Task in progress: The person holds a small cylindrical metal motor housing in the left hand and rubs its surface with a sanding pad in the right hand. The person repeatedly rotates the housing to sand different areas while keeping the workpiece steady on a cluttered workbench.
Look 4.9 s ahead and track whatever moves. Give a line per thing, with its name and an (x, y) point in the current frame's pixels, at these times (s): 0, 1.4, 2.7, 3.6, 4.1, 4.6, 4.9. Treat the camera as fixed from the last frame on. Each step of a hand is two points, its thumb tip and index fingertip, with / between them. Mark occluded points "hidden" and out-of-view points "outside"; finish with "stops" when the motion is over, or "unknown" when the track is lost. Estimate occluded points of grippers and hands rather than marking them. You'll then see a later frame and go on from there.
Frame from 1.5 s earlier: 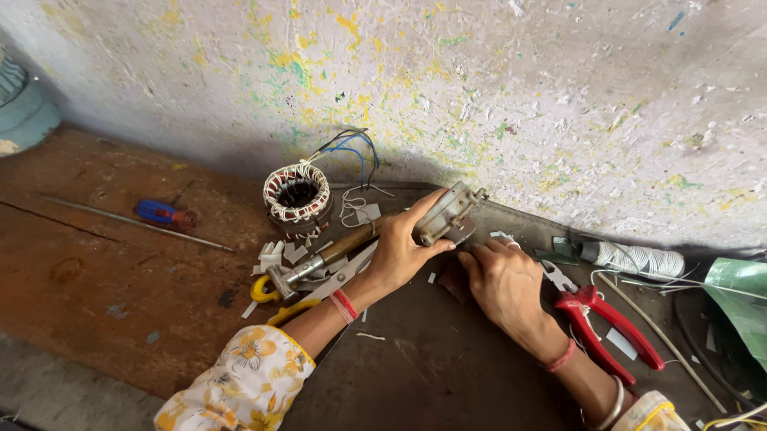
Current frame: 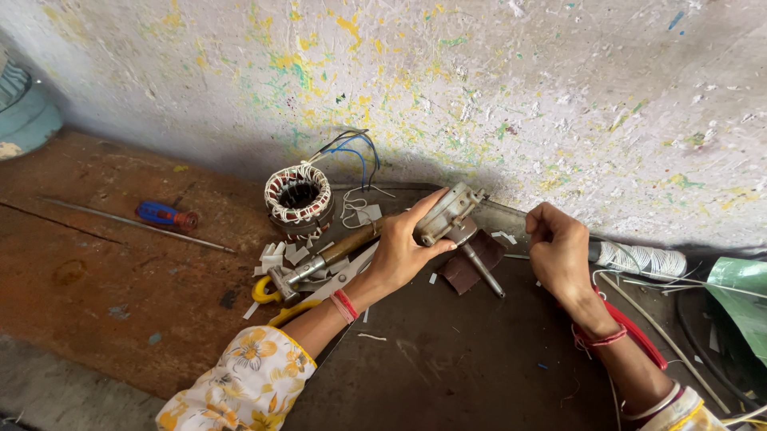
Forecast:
brown sandpaper with green backing: (470, 263) (461, 267) (459, 265) (469, 272) (463, 277) stops
right hand: (544, 238)/(533, 230) (469, 258)/(480, 247) (467, 253)/(478, 250) (458, 246)/(465, 263) (463, 250)/(473, 260) (466, 255)/(477, 249) (464, 254)/(475, 248)

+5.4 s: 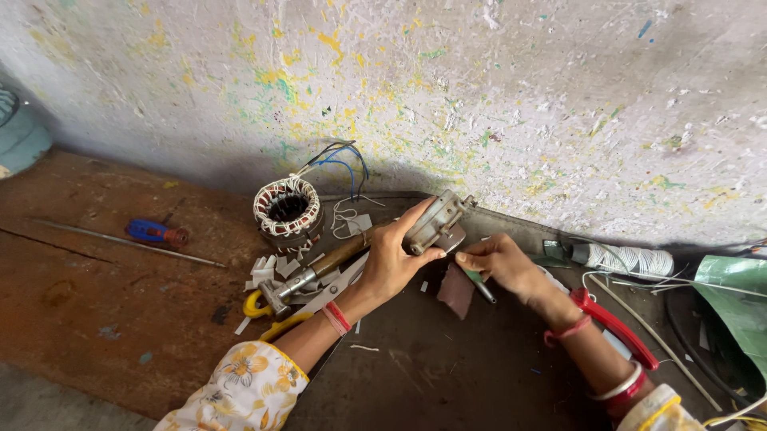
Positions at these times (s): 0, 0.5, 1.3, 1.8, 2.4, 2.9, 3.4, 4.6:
brown sandpaper with green backing: (459, 286) (461, 285) (449, 289) (451, 288) (451, 292) (457, 290) (456, 284) (471, 270)
right hand: (453, 258)/(453, 267) (453, 256)/(454, 268) (456, 265)/(468, 264) (454, 261)/(463, 257) (456, 266)/(470, 265) (453, 261)/(455, 266) (451, 252)/(447, 264) (487, 248)/(481, 253)

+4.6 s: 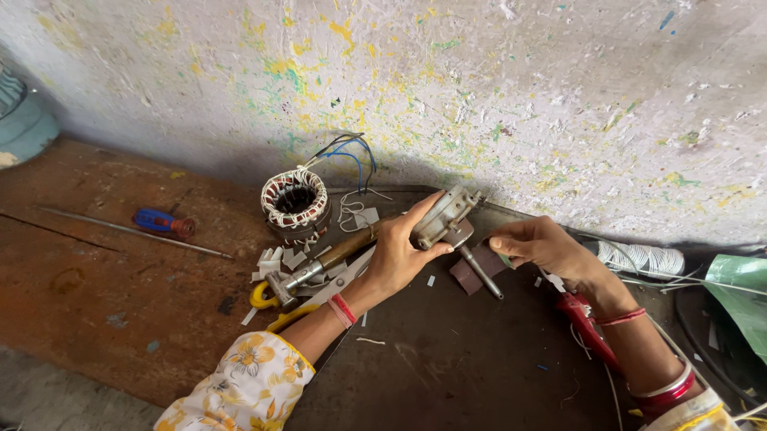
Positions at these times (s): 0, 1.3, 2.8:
brown sandpaper with green backing: (478, 266) (460, 270) (451, 270)
right hand: (495, 244)/(488, 249) (459, 257)/(466, 259) (470, 267)/(473, 254)

